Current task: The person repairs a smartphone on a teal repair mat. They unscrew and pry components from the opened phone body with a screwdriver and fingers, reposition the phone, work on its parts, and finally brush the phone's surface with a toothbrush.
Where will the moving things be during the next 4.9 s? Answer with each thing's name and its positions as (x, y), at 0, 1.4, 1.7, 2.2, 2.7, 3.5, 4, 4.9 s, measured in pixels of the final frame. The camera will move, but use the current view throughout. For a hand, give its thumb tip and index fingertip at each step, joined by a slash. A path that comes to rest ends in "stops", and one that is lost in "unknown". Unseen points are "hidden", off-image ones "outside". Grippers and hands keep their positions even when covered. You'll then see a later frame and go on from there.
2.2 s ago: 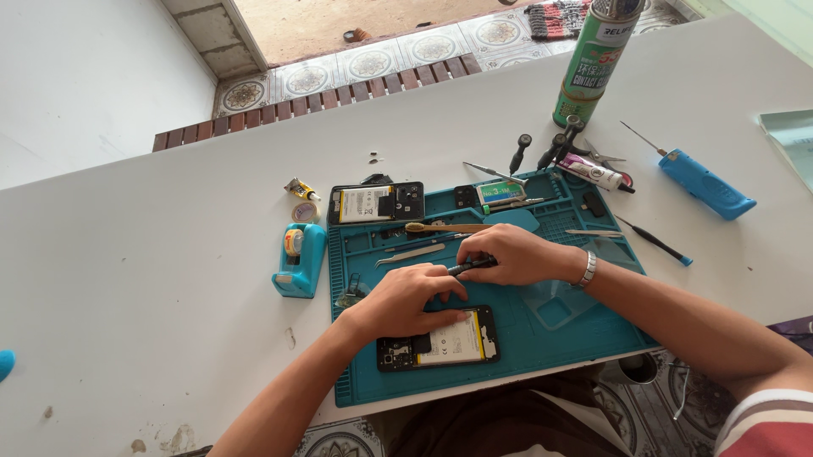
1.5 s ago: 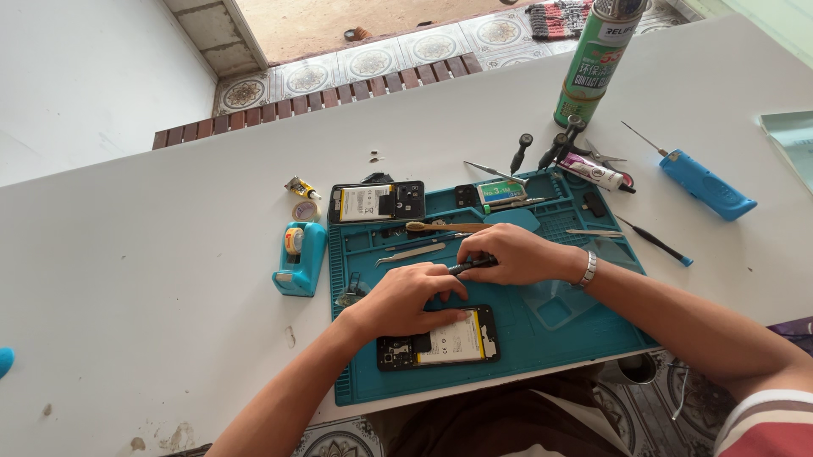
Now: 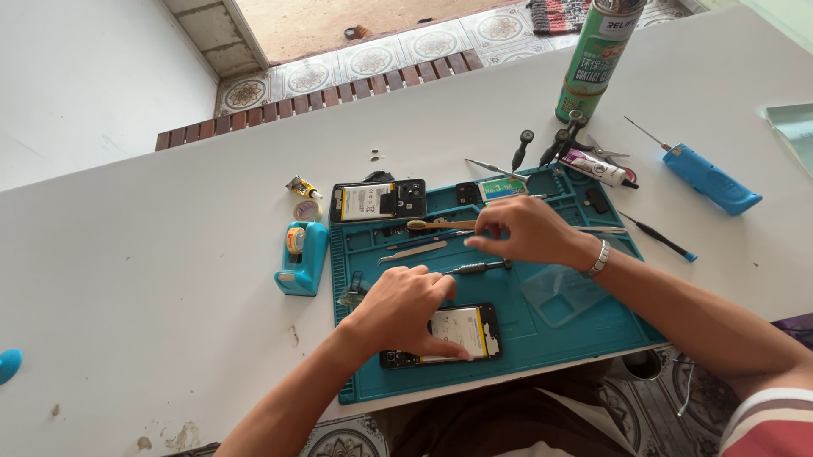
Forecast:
black smartphone with open back: (440, 336) (440, 341) (441, 343) (441, 342) (440, 330) (447, 216) (414, 277) (407, 267)
wooden toothbrush: (452, 225) (451, 224) (452, 225) (453, 212) (472, 220) (544, 203) (453, 356) (445, 235)
left hand: (467, 365)/(437, 305) (463, 370)/(442, 307) (463, 376)/(441, 313) (464, 374)/(441, 314) (469, 352)/(447, 313) (388, 216)/(375, 203) (416, 268)/(427, 221) (417, 280)/(433, 219)
right hand: (468, 251)/(478, 239) (472, 223)/(477, 213) (471, 225)/(475, 216) (476, 214)/(480, 207) (464, 278)/(486, 255) (479, 224)/(495, 225) (455, 339)/(481, 306) (461, 232)/(464, 235)

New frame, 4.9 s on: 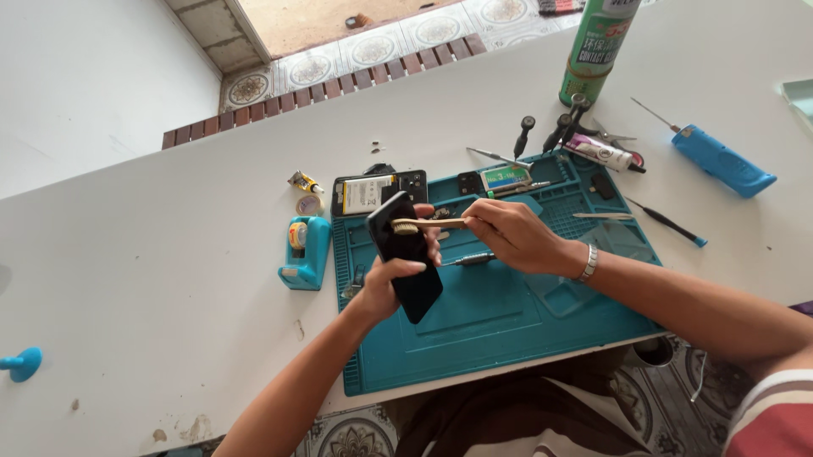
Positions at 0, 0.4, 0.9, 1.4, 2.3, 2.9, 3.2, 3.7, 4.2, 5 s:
black smartphone with open back: (405, 256) (413, 254) (415, 254) (418, 258) stops
wooden toothbrush: (443, 223) (445, 223) (446, 222) (446, 229) (441, 245) (452, 215) (452, 217) (455, 216) (454, 248) (452, 286)
left hand: (415, 269)/(431, 208) (414, 278)/(442, 234) (367, 214)/(442, 234) (366, 218)/(448, 245) (360, 215)/(450, 250) (361, 215)/(451, 247) (362, 214)/(451, 246) (366, 215)/(456, 239) (369, 214)/(458, 239) (381, 215)/(459, 240)
right hand: (459, 220)/(462, 223) (458, 223)/(464, 230) (462, 212)/(466, 207) (457, 224)/(471, 231) (459, 240)/(476, 242) (464, 214)/(487, 221) (465, 215)/(493, 222) (462, 216)/(494, 222) (466, 247)/(495, 236) (463, 279)/(498, 255)

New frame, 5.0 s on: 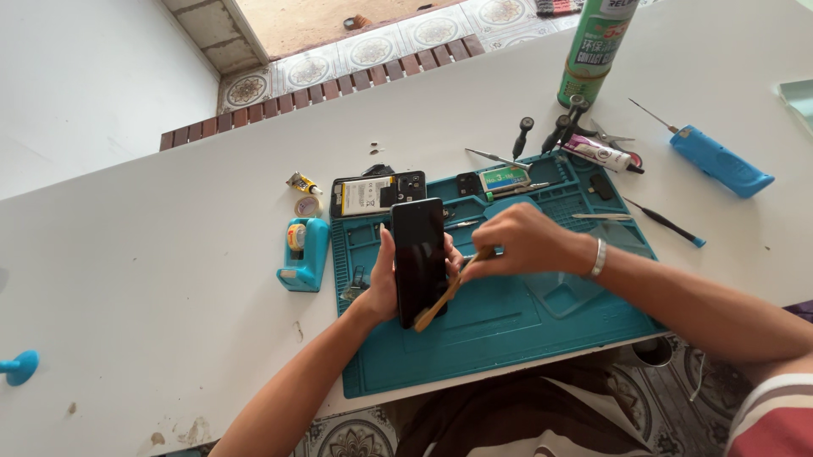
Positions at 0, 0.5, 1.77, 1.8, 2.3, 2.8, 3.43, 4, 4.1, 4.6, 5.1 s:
wooden toothbrush: (451, 291) (451, 285) (463, 285) (464, 285) (466, 269) (452, 260) (455, 284) (457, 251) (457, 231) (450, 232) (451, 249)
left hand: (378, 219)/(458, 243) (384, 220)/(458, 243) (408, 227)/(457, 240) (409, 228)/(457, 240) (409, 233)/(453, 228) (396, 215)/(450, 227) (389, 214)/(455, 232) (377, 221)/(458, 233) (376, 221)/(457, 231) (379, 256)/(459, 241) (419, 321)/(461, 244)
right hand: (462, 283)/(497, 259) (464, 279)/(497, 255) (472, 278)/(501, 251) (471, 277)/(499, 250) (472, 262)/(494, 237) (465, 258)/(497, 242) (465, 272)/(497, 249) (462, 240)/(488, 229) (465, 225)/(491, 220) (465, 227)/(487, 225) (465, 233)/(485, 229)

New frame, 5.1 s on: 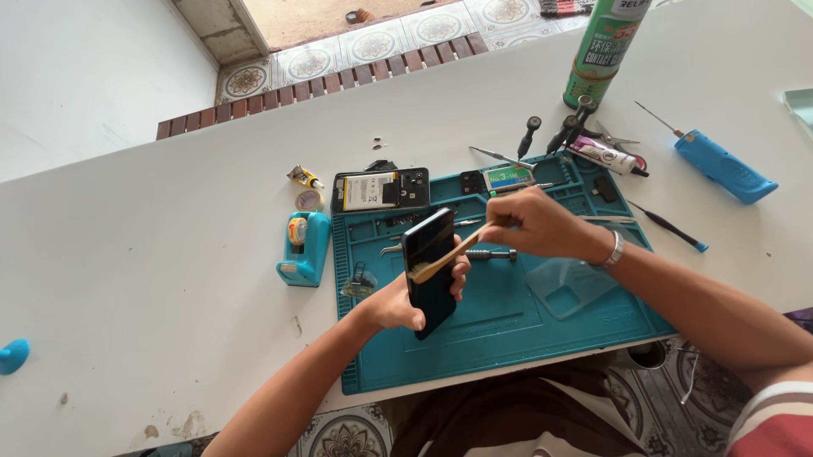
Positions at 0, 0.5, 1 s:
wooden toothbrush: (457, 250) (463, 212) (458, 235)
left hand: (426, 322)/(468, 245) (424, 309)/(467, 237) (422, 292)/(466, 236)
right hand: (472, 234)/(492, 230) (473, 206)/(498, 216) (467, 226)/(497, 228)

